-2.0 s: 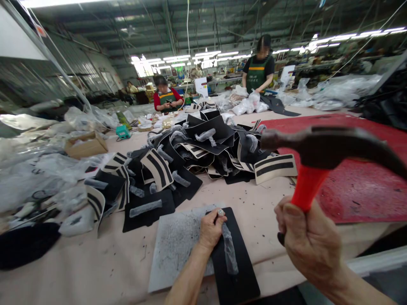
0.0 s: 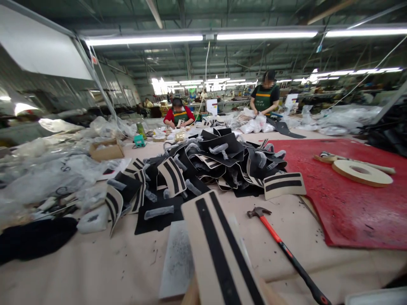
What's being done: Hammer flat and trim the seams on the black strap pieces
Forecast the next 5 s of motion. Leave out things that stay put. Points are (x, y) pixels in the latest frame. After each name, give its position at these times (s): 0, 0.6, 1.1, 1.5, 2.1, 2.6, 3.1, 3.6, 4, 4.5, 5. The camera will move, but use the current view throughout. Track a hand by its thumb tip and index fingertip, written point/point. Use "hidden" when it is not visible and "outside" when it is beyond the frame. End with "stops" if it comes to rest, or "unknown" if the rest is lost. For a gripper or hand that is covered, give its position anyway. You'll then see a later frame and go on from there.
red-handled claw hammer: (282, 246) (282, 246) (282, 246) (282, 246) (282, 246) (282, 246) (268, 227) (277, 243) (267, 215) (276, 230) (284, 242)
white-handled punch tool: hidden (212, 224) (210, 223) (207, 222) (221, 215) (225, 216) (229, 219) stops
black and striped panel with strap: (284, 185) (284, 185) (281, 185) (249, 223) (242, 259) (242, 258) (243, 259) (243, 259) (243, 259) (243, 259) (239, 253)

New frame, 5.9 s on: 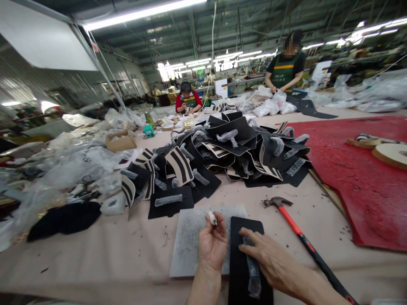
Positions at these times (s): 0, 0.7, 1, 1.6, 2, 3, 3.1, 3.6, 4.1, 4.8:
white-handled punch tool: (212, 219) (207, 230) (207, 233) (215, 222) (216, 224) (251, 295) (251, 295) (241, 280) (244, 252) (226, 214)
black and striped panel with strap: (250, 264) (253, 252) (253, 247) (257, 238) (256, 238) (267, 238) (267, 238) (267, 238) (267, 238) (255, 245)
left hand: (211, 218)/(211, 216) (203, 226)/(209, 220) (203, 228)/(209, 222) (217, 214)/(216, 220) (219, 216)/(219, 221) outside/(251, 302) outside/(251, 302) (238, 282)/(246, 274) (244, 253)/(249, 244) (228, 212)/(226, 210)
right hand: (265, 262)/(241, 248) (272, 242)/(263, 240) (271, 239)/(265, 238) (260, 235)/(265, 237) (259, 236)/(265, 239) (256, 270)/(248, 273) (256, 269)/(248, 274) (249, 253)/(249, 273) (250, 240)/(246, 256) (259, 242)/(255, 226)

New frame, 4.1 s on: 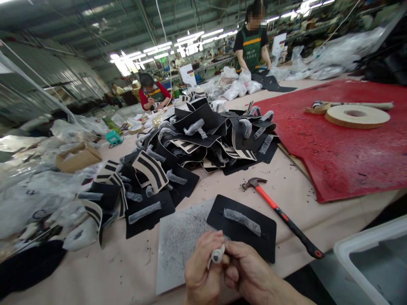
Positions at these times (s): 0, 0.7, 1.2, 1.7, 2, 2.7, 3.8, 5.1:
red-handled claw hammer: (279, 212) (279, 212) (279, 212) (279, 212) (279, 212) (279, 212) (287, 179) (269, 205)
white-handled punch tool: (218, 253) (203, 211) (203, 212) (208, 209) (210, 210) (212, 212) stops
black and striped panel with strap: (242, 225) (234, 235) (229, 244) (228, 245) (228, 244) (230, 245) (230, 249) (230, 249)
left hand: (218, 255)/(221, 244) (204, 210)/(204, 207) (206, 210)/(206, 207) (211, 208)/(211, 206) (213, 209)/(212, 207) (216, 213)/(217, 209) (217, 217)/(221, 217) (217, 217)/(220, 217)
right hand: (223, 237)/(222, 255) (237, 231)/(233, 216) (231, 244)/(227, 219) (223, 242)/(223, 239) (223, 241)/(225, 242) (234, 233)/(232, 222) (264, 210)/(266, 215) (236, 229)/(235, 215)

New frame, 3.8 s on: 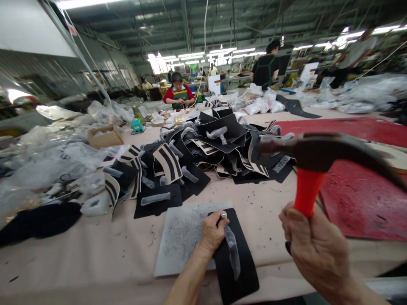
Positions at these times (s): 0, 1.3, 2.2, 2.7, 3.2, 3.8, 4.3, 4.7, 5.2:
red-handled claw hammer: (307, 197) (277, 223) stops
white-handled punch tool: (224, 216) (223, 216) (196, 211) (195, 217) (195, 216) (195, 215) (211, 205) (221, 206) (222, 208)
black and striped panel with strap: (157, 200) (157, 200) (157, 200) (157, 200) (152, 201) (225, 237) (228, 241) (229, 243) (232, 244)
left hand: (225, 220)/(228, 221) (225, 220)/(228, 221) (201, 211)/(201, 216) (196, 222)/(197, 222) (197, 216)/(199, 217) (199, 214)/(199, 217) (214, 205)/(214, 204) (223, 207)/(224, 207) (225, 209)/(226, 209)
right hand: (282, 218)/(281, 224) (242, 236)/(243, 223) unknown

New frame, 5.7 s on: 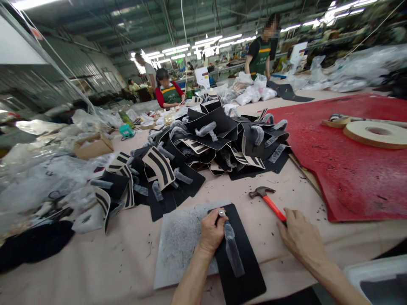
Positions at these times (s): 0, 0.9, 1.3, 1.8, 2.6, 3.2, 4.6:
red-handled claw hammer: (284, 220) (289, 203) (272, 216) (281, 224) (281, 224) (281, 224) (266, 209)
white-handled punch tool: (222, 213) (222, 213) (221, 213) (215, 208) (199, 205) (215, 201) (223, 205)
black and striped panel with strap: (235, 252) (235, 252) (235, 252) (233, 248) (233, 243) (232, 240) (236, 243)
left hand: (223, 216)/(226, 212) (223, 216)/(226, 216) (223, 215)/(226, 215) (218, 209)/(220, 209) (201, 205)/(201, 203) (219, 201)/(218, 202) (225, 209)/(227, 210)
right hand: (279, 221)/(280, 217) (270, 215)/(274, 223) (271, 218)/(275, 227) (241, 249)/(222, 238) (237, 226)/(239, 215) (226, 231)/(229, 223) (262, 215)/(265, 220)

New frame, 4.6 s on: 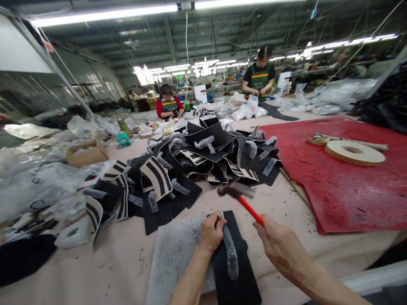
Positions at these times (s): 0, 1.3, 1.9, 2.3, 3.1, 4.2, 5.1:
red-handled claw hammer: (261, 220) (268, 231) (268, 231) (268, 231) (268, 231) (268, 231) (271, 223)
white-handled punch tool: (221, 217) (201, 207) (203, 222) (200, 222) (194, 221) (218, 215) (221, 219)
black and striped panel with strap: (182, 191) (182, 191) (182, 191) (182, 192) (231, 242) (230, 258) (235, 262)
left hand: (222, 221)/(225, 223) (207, 207)/(208, 211) (208, 223)/(209, 228) (204, 220)/(209, 220) (199, 219)/(200, 220) (222, 216)/(222, 217) (223, 222)/(226, 224)
right hand: (258, 226)/(261, 232) (227, 250)/(223, 242) unknown

